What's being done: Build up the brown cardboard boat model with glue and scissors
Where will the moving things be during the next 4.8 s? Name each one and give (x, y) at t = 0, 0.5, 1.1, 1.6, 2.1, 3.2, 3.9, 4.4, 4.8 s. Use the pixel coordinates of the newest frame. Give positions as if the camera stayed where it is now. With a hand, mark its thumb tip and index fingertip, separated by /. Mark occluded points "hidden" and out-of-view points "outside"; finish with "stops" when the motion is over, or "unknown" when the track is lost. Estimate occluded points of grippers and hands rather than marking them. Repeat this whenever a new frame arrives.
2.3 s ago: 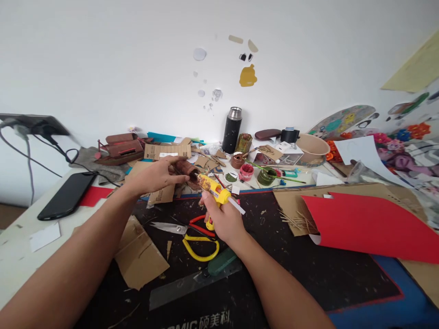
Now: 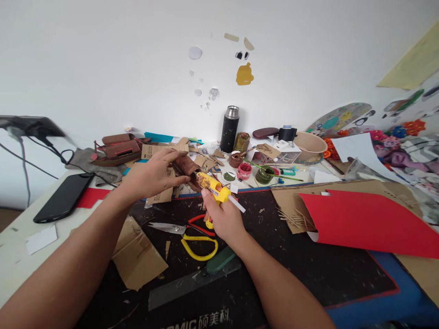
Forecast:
brown cardboard boat model: (187, 170) (187, 169) (186, 169) (186, 169) (188, 173) (188, 173) (187, 173) (176, 156) (179, 156)
yellow hot glue gun: (215, 189) (214, 189) (213, 190) (212, 190) (212, 190) (237, 184) (216, 190) (215, 193) (218, 190)
left hand: (190, 178)/(188, 155) (190, 177)/(189, 154) (190, 178)/(189, 155) (191, 177)/(189, 155) (193, 181)/(191, 164) (215, 209)/(215, 210) (181, 166)/(182, 159) (171, 150)/(168, 143) (172, 147)/(169, 138)
right hand: (202, 190)/(207, 210) (201, 191)/(206, 210) (200, 192)/(206, 211) (200, 191)/(205, 212) (199, 191)/(199, 209) (230, 174)/(214, 182) (204, 190)/(198, 212) (201, 193)/(197, 207) (206, 189)/(201, 206)

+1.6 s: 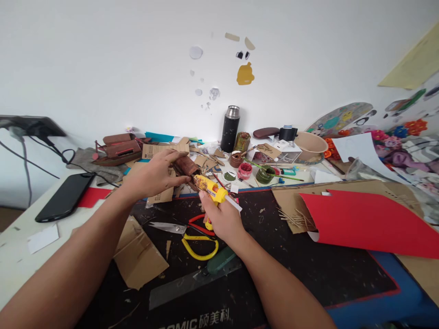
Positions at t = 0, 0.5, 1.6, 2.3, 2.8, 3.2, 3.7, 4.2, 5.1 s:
brown cardboard boat model: (187, 169) (188, 172) (188, 172) (187, 173) (177, 156) (180, 156) stops
yellow hot glue gun: (212, 190) (213, 190) (238, 184) (216, 190) stops
left hand: (191, 177)/(189, 155) (194, 181)/(192, 164) (215, 209)/(216, 210) (182, 166)/(182, 159) (172, 150)/(168, 143) (172, 147)/(170, 138) (174, 148)/(171, 138) (173, 147)/(170, 137) (171, 148)/(169, 135)
right hand: (200, 191)/(206, 212) (200, 190)/(200, 209) (230, 174)/(214, 182) (204, 189)/(198, 211) (202, 193)/(197, 206) (206, 188)/(202, 206) (207, 187)/(203, 207) (207, 189)/(204, 209) (204, 189)/(206, 210)

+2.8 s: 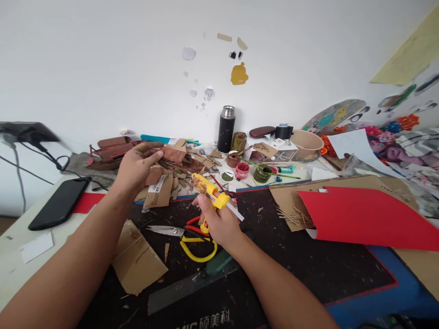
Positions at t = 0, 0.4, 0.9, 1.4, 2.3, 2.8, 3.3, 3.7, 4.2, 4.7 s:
left hand: (167, 152)/(164, 145) (167, 149)/(165, 140) (169, 150)/(166, 140) (169, 149)/(165, 139) (166, 150)/(163, 137) (166, 150)/(163, 137) (166, 150)/(162, 135) (165, 150)/(160, 138) (171, 152)/(166, 143) (173, 155)/(168, 144)
right hand: (198, 194)/(194, 208) (202, 190)/(199, 208) (204, 189)/(200, 208) (203, 190)/(201, 210) (201, 191)/(203, 211) (200, 189)/(202, 211) (200, 189)/(200, 209) (204, 188)/(197, 204) stops

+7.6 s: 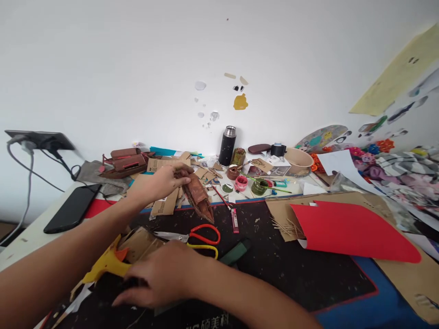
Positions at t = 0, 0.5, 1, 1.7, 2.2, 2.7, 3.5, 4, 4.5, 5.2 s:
brown cardboard boat model: (198, 195) (199, 198) (207, 224) stops
yellow hot glue gun: (107, 265) (141, 274) stops
small brown painted cardboard panel: (160, 187) (160, 187) (160, 187) (160, 187) (160, 187) (158, 191) (154, 199) (200, 212) (206, 219) (207, 220)
left hand: (191, 178)/(193, 175) (199, 191)/(202, 187) (195, 189)/(199, 187) (162, 179)/(161, 179) (155, 187)/(157, 184) unknown
right hand: (110, 313)/(130, 288) (174, 225)/(178, 235) (228, 182)/(223, 194) (223, 187)/(220, 199) (219, 190)/(219, 202) (218, 191)/(217, 202) (216, 192)/(218, 204) (217, 190)/(217, 201) (217, 190)/(217, 202) (214, 194)/(216, 206)

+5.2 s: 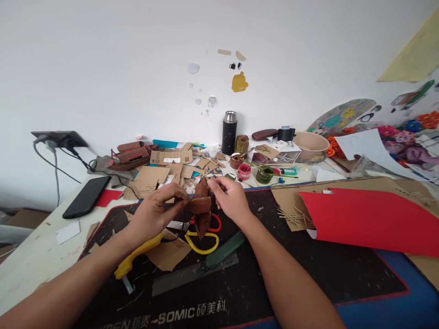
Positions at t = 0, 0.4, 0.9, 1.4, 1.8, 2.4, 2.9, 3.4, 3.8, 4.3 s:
brown cardboard boat model: (202, 216) (202, 216) (202, 216) (202, 216) (202, 216) (202, 216) (202, 216) (202, 216) (197, 211) (199, 203)
small brown painted cardboard panel: (199, 206) (200, 206) (200, 207) (199, 207) (201, 210) (203, 213) (201, 208) (198, 208) (201, 202) (209, 190)
left hand: (186, 198)/(187, 204) (186, 199)/(188, 206) (186, 202)/(188, 207) (186, 202)/(199, 200) (182, 207)/(200, 204) (184, 211)/(202, 207) (183, 200)/(195, 189) (189, 199)/(192, 195) (192, 201)/(193, 203) (193, 190)/(204, 205)
right hand: (208, 180)/(212, 193) (207, 180)/(211, 193) (205, 183)/(209, 195) (207, 182)/(210, 194) (205, 183)/(209, 195) (205, 183)/(208, 195) (205, 182)/(209, 194) (197, 194)/(203, 201) (201, 188)/(208, 199) (216, 171)/(220, 187)

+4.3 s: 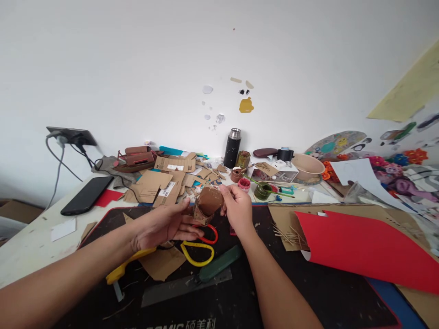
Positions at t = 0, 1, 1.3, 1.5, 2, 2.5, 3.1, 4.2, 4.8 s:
brown cardboard boat model: (202, 212) (199, 182) (199, 183) (197, 182) (203, 185) (209, 188) (209, 188) (204, 179) (204, 158)
small brown painted cardboard panel: (211, 200) (207, 189) (205, 189) (202, 191) (201, 191) (203, 192) (203, 193) (204, 191) (213, 178)
left hand: (196, 199)/(204, 215) (191, 186)/(203, 189) (191, 176)/(205, 187) (190, 173)/(205, 184) (192, 177)/(207, 184) (189, 182)/(205, 189) (191, 183)/(208, 190) (193, 175)/(203, 183) (193, 177)/(201, 174)
right hand: (219, 183)/(221, 199) (218, 189)/(213, 193) (216, 192)/(211, 195) (215, 193)/(209, 196) (211, 194)/(208, 193) (209, 193)/(208, 196) (210, 192)/(208, 197) (213, 191)/(209, 192) (212, 190)/(210, 181)

